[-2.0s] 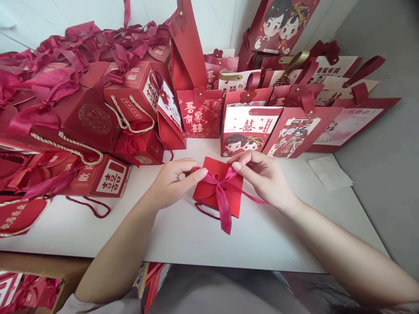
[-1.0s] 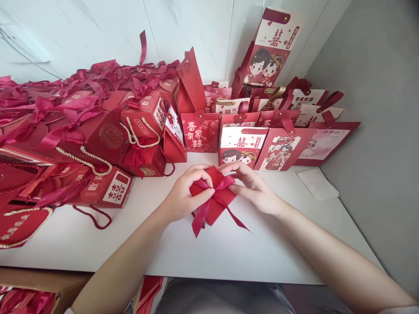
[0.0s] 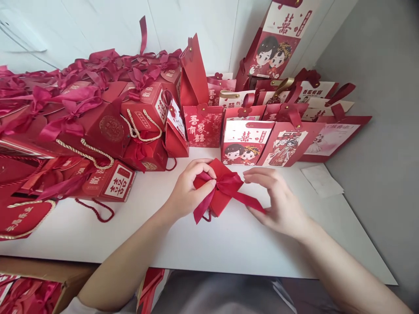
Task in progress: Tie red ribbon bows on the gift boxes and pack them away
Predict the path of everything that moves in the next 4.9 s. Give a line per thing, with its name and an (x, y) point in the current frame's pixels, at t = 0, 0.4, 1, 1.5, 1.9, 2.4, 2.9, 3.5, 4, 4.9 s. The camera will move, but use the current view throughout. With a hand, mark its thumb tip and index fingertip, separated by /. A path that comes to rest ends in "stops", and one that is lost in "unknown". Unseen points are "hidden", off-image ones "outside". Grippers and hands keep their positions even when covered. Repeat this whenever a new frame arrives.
left hand: (212, 181)/(215, 181) (211, 185)/(214, 185) (211, 184)/(213, 185) (212, 182)/(214, 182) (215, 181)/(215, 182) (213, 185)/(216, 186) (212, 179)/(214, 177) (207, 174)/(202, 177) (202, 165)/(201, 178) (208, 183)/(211, 176)
right hand: (245, 201)/(241, 183) (247, 202)/(230, 201) (267, 191)/(258, 194) (250, 198)/(239, 192) (229, 208)/(226, 178) (233, 198)/(227, 172) (236, 195)/(227, 173) (236, 198)/(228, 177) (238, 198)/(230, 180) (248, 190)/(238, 174)

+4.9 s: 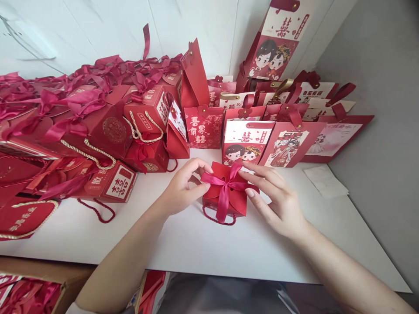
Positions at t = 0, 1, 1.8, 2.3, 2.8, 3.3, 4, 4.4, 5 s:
small red gift box with ribbon bow: (225, 190) (217, 190) (216, 188) (217, 187) (218, 191) (216, 192) (216, 193) stops
left hand: (208, 183)/(212, 176) (214, 177)/(194, 186) (212, 176)/(197, 186) (210, 171)/(200, 185) (212, 173)/(201, 185) (218, 183)/(205, 186) (220, 187)/(200, 188) (220, 190)/(196, 189) (220, 190)/(196, 190)
right hand: (249, 190)/(239, 174) (254, 195)/(248, 192) (210, 240)/(204, 226) (215, 233)/(207, 224) (231, 243)/(218, 238) (245, 199)/(235, 190) (233, 205)/(228, 180) (233, 201)/(228, 180) (234, 199)/(227, 178)

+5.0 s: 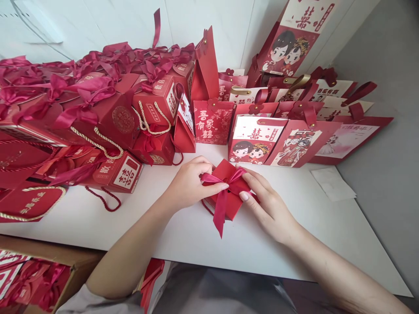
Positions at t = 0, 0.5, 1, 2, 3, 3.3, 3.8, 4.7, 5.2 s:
left hand: (226, 185)/(203, 184) (227, 179)/(217, 170) (230, 181)/(228, 163) (232, 181)/(221, 180) (227, 184)/(230, 186) (230, 185)/(231, 187) (227, 186)/(229, 188) (214, 166)/(212, 172) (224, 173)/(223, 176)
right hand: (241, 194)/(235, 174) (237, 196)/(232, 174) (242, 199)/(235, 189) (240, 197)/(235, 175) (251, 167)/(248, 171) (250, 172)/(251, 186) (250, 171)/(252, 182) (260, 169)/(254, 187) (256, 172)/(250, 188)

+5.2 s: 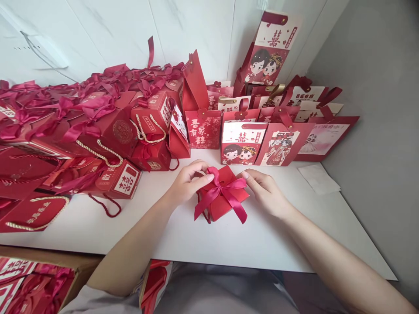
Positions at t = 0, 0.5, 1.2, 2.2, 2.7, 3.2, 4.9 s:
small red gift box with ribbon bow: (221, 193) (223, 195) (219, 192) (212, 157) (206, 159) (209, 160) (196, 151)
left hand: (214, 175)/(214, 178) (197, 179)/(203, 168) (217, 220)/(221, 176) (197, 161)/(201, 139) unknown
right hand: (243, 172)/(240, 188) (242, 173)/(243, 187) (236, 179)/(226, 172) (225, 170)/(227, 138) (220, 184)/(225, 152) (224, 179)/(223, 151) (217, 196)/(224, 157)

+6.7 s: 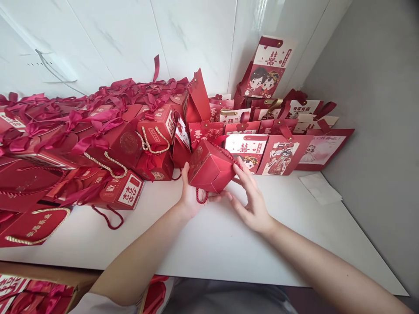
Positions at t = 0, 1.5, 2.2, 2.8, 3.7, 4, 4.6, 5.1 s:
small red gift box with ribbon bow: (211, 167) (213, 171) (213, 172) (213, 172) (209, 167) (217, 173) (213, 166) (212, 162)
left hand: (188, 162)/(221, 172) (212, 179)/(222, 189) (211, 178)/(222, 190) (212, 178)/(223, 189) (188, 163)/(206, 167) (202, 173)/(205, 169) (192, 170)/(195, 153) (198, 172)/(204, 157)
right hand: (230, 194)/(235, 165) (229, 189)/(236, 162) (231, 189)/(236, 164) (230, 189)/(236, 164) (233, 197)/(235, 167) (233, 191)/(232, 167) (232, 202)/(243, 165) (224, 206)/(232, 173)

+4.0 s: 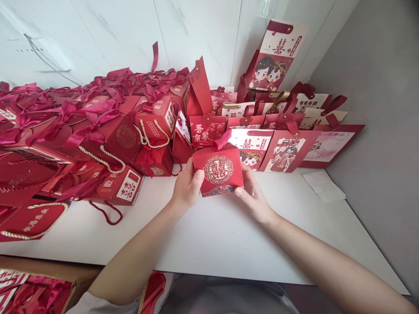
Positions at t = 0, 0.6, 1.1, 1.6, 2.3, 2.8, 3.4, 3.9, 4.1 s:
small red gift box with ribbon bow: (218, 169) (214, 162) (214, 158) (210, 158) (210, 159) (211, 164) (212, 174) (216, 182) (223, 184)
left hand: (202, 169)/(206, 164) (192, 165)/(196, 148) (199, 168)/(205, 152) (198, 162)/(210, 158) (184, 160)/(209, 156) (188, 161)/(223, 163) (165, 154)/(197, 155) (198, 183)/(204, 172) (203, 182)/(203, 179)
right hand: (235, 188)/(234, 163) (234, 199)/(246, 161) (225, 203)/(235, 169) (223, 209)/(222, 181) (229, 209)/(248, 187) (226, 210)/(235, 187) (227, 186)/(224, 175) (243, 169)/(246, 180) (248, 163)/(247, 171)

